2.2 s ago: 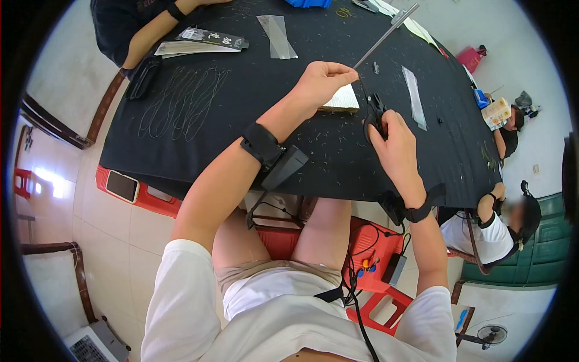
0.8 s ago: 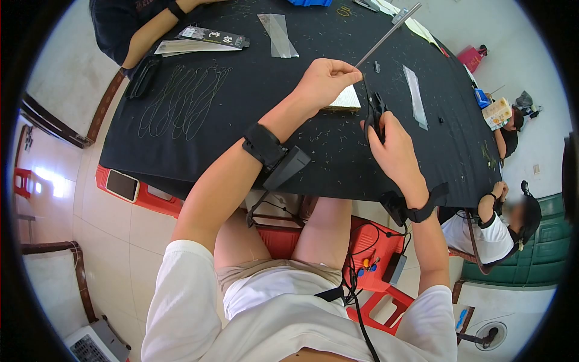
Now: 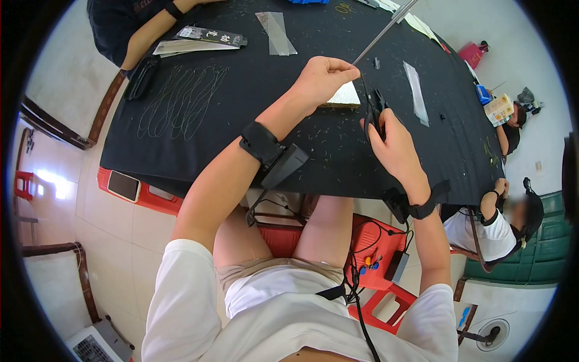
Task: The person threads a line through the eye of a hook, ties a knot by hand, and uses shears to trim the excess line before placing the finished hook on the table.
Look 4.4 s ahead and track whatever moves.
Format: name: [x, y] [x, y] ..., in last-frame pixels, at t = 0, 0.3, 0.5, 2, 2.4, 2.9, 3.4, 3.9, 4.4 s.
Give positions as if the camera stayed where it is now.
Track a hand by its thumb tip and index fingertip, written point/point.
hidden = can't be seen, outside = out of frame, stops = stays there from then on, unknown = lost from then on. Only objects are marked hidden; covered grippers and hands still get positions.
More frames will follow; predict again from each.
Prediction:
black scissors: [370, 106] [369, 106] [369, 106] [372, 110] [373, 111] [384, 113] [376, 111] stops
right hand: [368, 124]/[383, 131] [370, 125]/[384, 129] [370, 125]/[384, 129] [368, 126]/[384, 135] [371, 127]/[385, 135] [382, 123]/[386, 132] [376, 133]/[387, 133] [374, 129]/[387, 129] [375, 128]/[386, 131]

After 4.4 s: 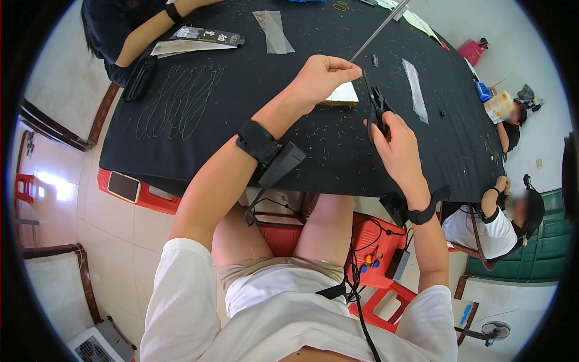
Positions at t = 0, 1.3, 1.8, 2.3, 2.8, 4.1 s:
black scissors: [373, 105] [371, 107] [384, 99] [379, 106] [371, 105] [377, 111]
looped fishing line with tied hooks: [363, 73] [361, 72] [362, 72] [368, 82] [364, 85] [360, 82]
left hand: [361, 71]/[360, 72] [359, 71]/[358, 70] [360, 70]/[358, 70] [365, 77]/[365, 80] [361, 84]/[360, 86] [357, 77]/[354, 82]
right hand: [373, 126]/[385, 128] [370, 124]/[384, 131] [381, 118]/[391, 131] [380, 124]/[391, 130] [377, 112]/[389, 116] [367, 89]/[370, 81]

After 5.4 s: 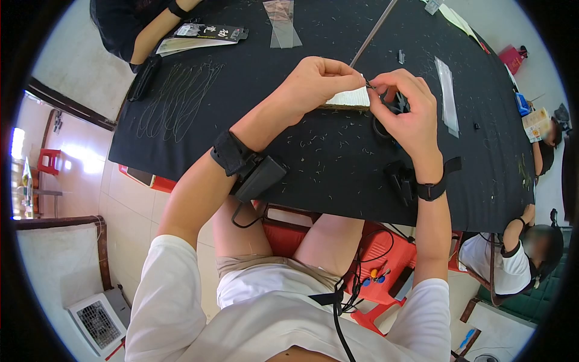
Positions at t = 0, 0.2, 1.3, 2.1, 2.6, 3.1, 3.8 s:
looped fishing line with tied hooks: [367, 84] [368, 84] [366, 83] [366, 81] [364, 80] [351, 73] [342, 67]
left hand: [363, 79]/[361, 83] [364, 80]/[362, 83] [360, 76]/[361, 81] [354, 73]/[358, 82] [344, 64]/[353, 75] [318, 47]/[328, 53] [294, 38]/[306, 40]
right hand: [375, 93]/[378, 85] [376, 93]/[378, 86] [377, 94]/[380, 90] [379, 93]/[382, 89] [380, 94]/[383, 89] [380, 94]/[383, 90] [385, 90]/[390, 88]

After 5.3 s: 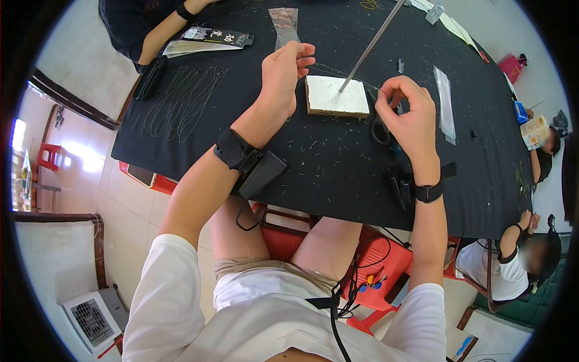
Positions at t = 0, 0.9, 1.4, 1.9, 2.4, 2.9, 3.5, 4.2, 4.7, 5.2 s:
looped fishing line with tied hooks: [342, 74] [356, 52] [181, 109] [183, 114] [205, 107] [209, 108] stops
left hand: [300, 45]/[309, 47] [291, 40]/[309, 40] [140, 155]/[149, 151] [152, 160]/[152, 152] [177, 152]/[172, 148] [183, 152]/[179, 147] [181, 149]/[178, 145] [181, 152]/[177, 142] [179, 151]/[176, 137] [176, 149]/[177, 139]
right hand: [383, 98]/[388, 96] [416, 72]/[418, 69] [231, 56]/[242, 52] [216, 75]/[224, 76] [226, 72]/[236, 71] [233, 70]/[240, 68] [235, 63]/[240, 63] [415, 190]/[418, 186] [482, 173]/[479, 173] [500, 197]/[500, 202]

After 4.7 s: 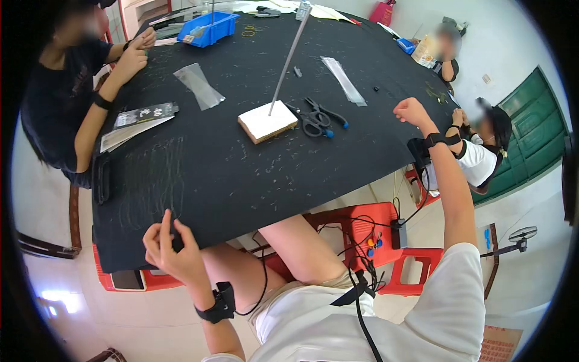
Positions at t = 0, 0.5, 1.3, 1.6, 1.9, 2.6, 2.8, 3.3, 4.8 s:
thin fishing line with hook: hidden hidden hidden [426, 123] [433, 118] [414, 85] [362, 109] [301, 95] [279, 78]
left hand: [175, 226]/[168, 214] [172, 225]/[170, 214] [171, 227]/[168, 219] [169, 228]/[166, 220] [166, 235]/[162, 226] [275, 173]/[278, 165] [315, 113]/[324, 110] [302, 99]/[316, 119] [288, 95]/[294, 115]
right hand: [398, 110]/[396, 112] [423, 117]/[425, 120] [422, 128]/[426, 131] [431, 116]/[432, 118] [451, 97]/[451, 99] [431, 70]/[429, 70] [386, 80]/[383, 79] [306, 79]/[300, 79] [281, 135]/[275, 132]

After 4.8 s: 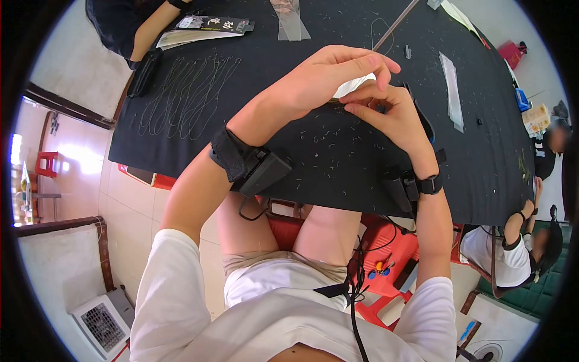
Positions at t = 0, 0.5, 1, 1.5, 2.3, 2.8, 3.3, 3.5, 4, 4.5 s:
thin fishing line with hook: [378, 36] [379, 36] [396, 52] [391, 80] [385, 81] [384, 79] [384, 82] [384, 82] [381, 73] [378, 72]
left hand: [379, 61]/[376, 92] [377, 59]/[379, 92] [353, 37]/[373, 59] [381, 78]/[383, 79] [381, 82]/[381, 84] [379, 75]/[378, 78] unknown
right hand: [352, 108]/[347, 100] [350, 111]/[345, 106] [403, 82]/[392, 74] [406, 79]/[396, 72] [395, 82]/[387, 76] [394, 82]/[386, 76] [395, 81]/[385, 74] [394, 81]/[385, 73] stops

